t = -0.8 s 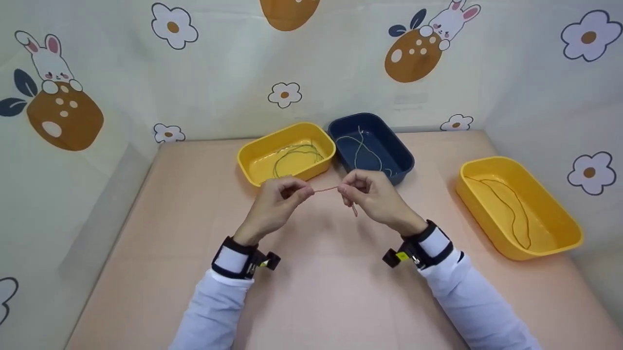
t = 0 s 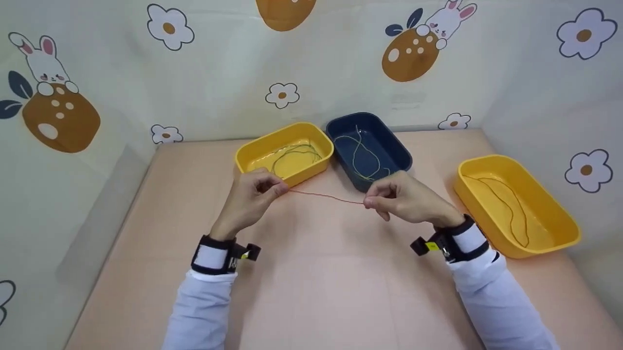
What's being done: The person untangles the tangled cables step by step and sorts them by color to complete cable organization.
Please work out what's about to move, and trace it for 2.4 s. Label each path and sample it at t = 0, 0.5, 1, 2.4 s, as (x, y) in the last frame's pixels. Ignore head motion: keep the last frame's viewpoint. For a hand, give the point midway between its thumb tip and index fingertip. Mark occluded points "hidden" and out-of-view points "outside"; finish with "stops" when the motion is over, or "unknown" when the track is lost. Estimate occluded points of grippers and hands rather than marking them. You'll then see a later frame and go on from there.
thin red cable: (327, 196) (333, 190) (357, 177) hidden
left hand: (283, 191) (278, 193) (298, 198) unknown
right hand: (364, 209) (383, 197) (418, 190) unknown

